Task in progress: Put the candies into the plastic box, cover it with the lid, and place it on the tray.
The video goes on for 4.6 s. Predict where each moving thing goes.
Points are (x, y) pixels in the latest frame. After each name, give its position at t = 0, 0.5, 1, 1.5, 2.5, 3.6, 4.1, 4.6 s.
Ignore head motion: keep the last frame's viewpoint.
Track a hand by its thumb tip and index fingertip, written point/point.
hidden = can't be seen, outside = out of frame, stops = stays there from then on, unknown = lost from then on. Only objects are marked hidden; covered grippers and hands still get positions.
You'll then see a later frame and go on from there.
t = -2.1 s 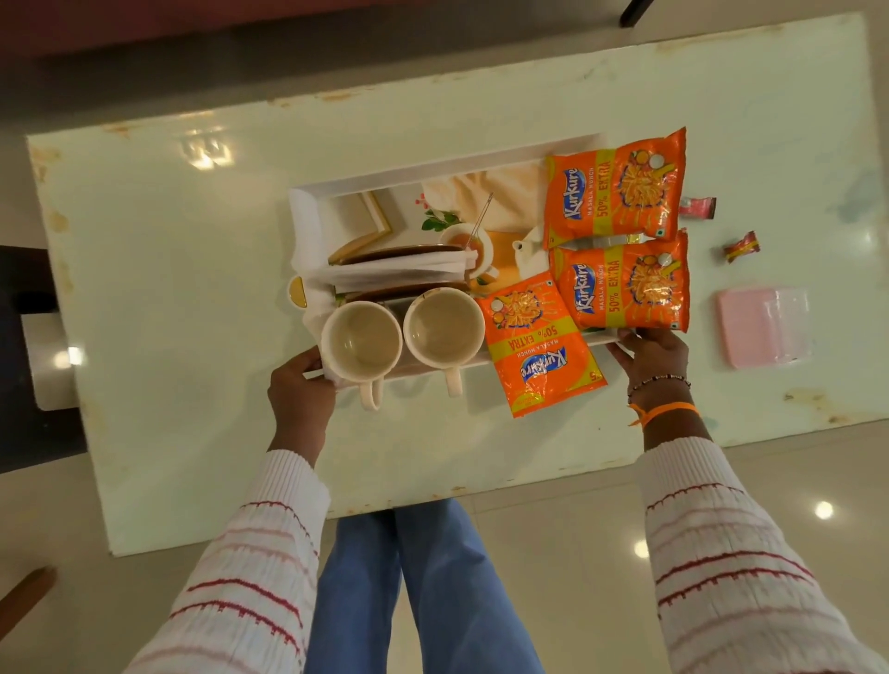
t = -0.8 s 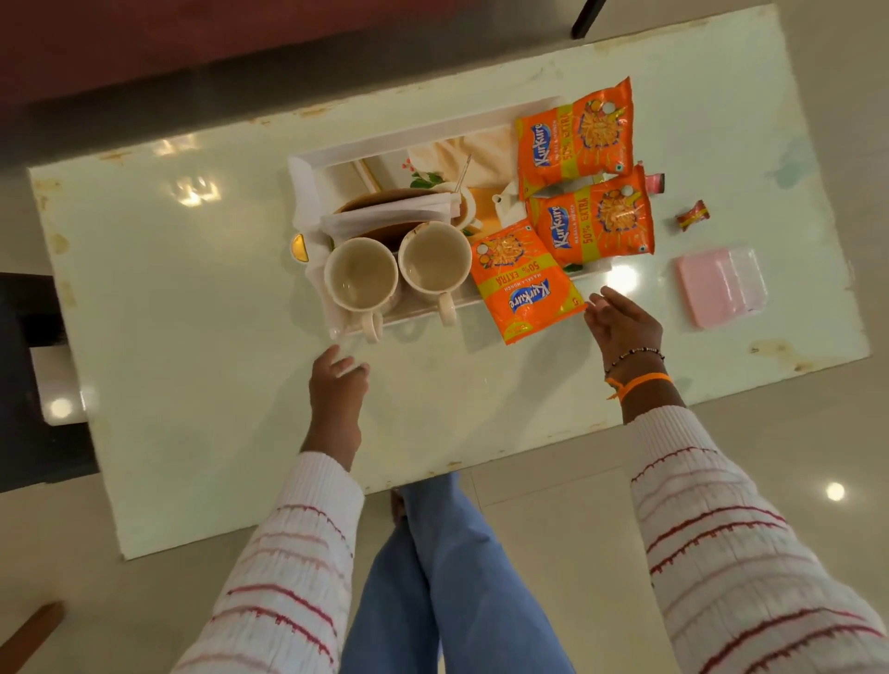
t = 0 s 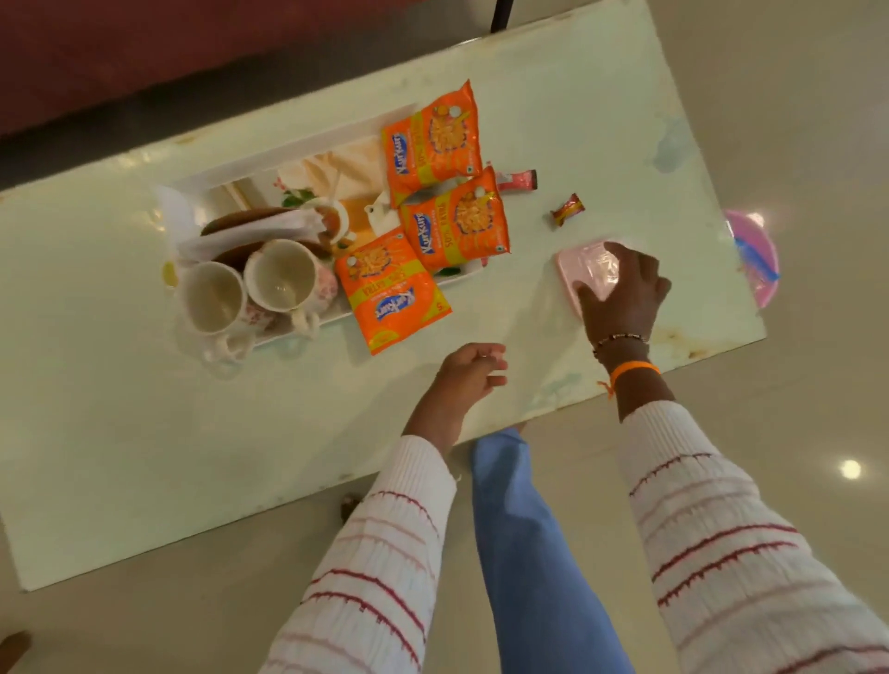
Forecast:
clear plastic box: (594, 274) (596, 276) (532, 303) (535, 283) (445, 312) (484, 300) (513, 293) (511, 291)
pink plastic lid: (575, 283) (573, 282) (556, 281) (564, 247) (597, 289) stops
red wrapped candy: hidden hidden hidden hidden hidden (553, 239) (522, 299) (522, 295)
left hand: (494, 361)/(506, 351) (537, 321)/(539, 319) (561, 308)/(516, 283) (557, 277)/(527, 236) (392, 277)/(443, 277) (432, 274)/(469, 266) (460, 263)/(501, 259) (481, 251)/(506, 256)
right hand: (580, 288)/(607, 250) (576, 280)/(614, 231) (566, 257)/(553, 237) (562, 235)/(533, 218) (534, 291)/(504, 240) (550, 240)/(562, 236) (588, 233)/(576, 237) (589, 261)/(564, 242)

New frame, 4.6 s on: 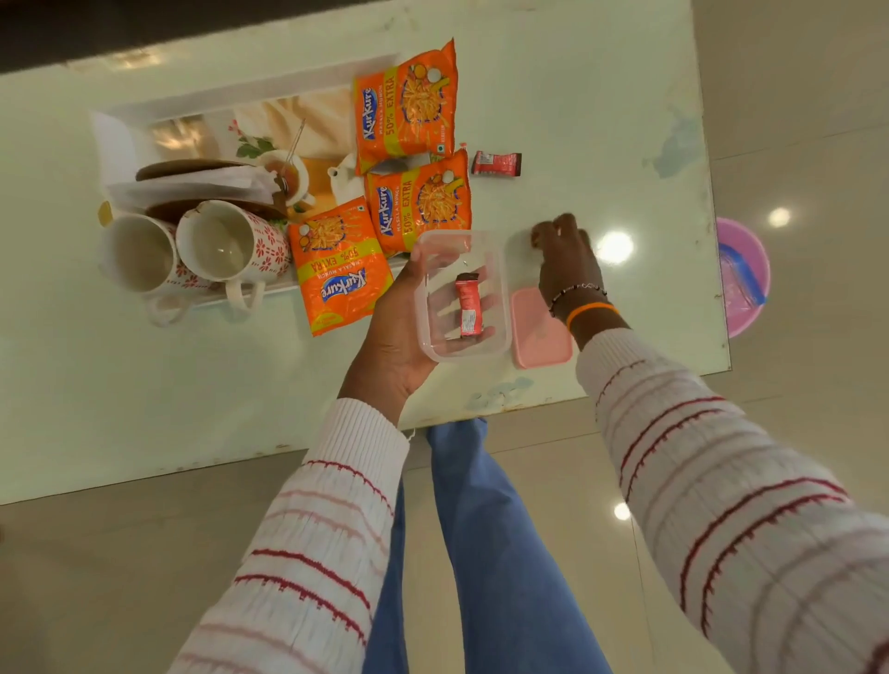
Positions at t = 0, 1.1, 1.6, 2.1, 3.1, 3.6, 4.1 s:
clear plastic box: (463, 295) (433, 274) (429, 284) (432, 296) (439, 299) (447, 316) (438, 312)
pink plastic lid: (540, 328) (540, 328) (540, 328) (540, 328) (511, 298) (444, 313) (428, 310)
red wrapped candy: (468, 304) (447, 280) (441, 292) (444, 297) (449, 307) hidden hidden
red wrapped candy: (496, 164) (493, 166) (467, 217) (432, 285) (417, 295) hidden hidden
brown and gold wrapped candy: hidden (429, 289) (423, 298) (427, 302) (436, 310) hidden hidden
left hand: (426, 254)/(463, 256) (391, 245)/(405, 230) (386, 251)/(407, 244) (403, 263)/(433, 259) (405, 265)/(411, 251) (434, 275)/(422, 260) (406, 256)/(421, 264)
right hand: (562, 265)/(540, 240) (530, 180)/(493, 156) (539, 262)/(528, 257) (440, 291)/(443, 280) (485, 320)/(543, 272) (430, 336)/(469, 292) (470, 275)/(471, 331)

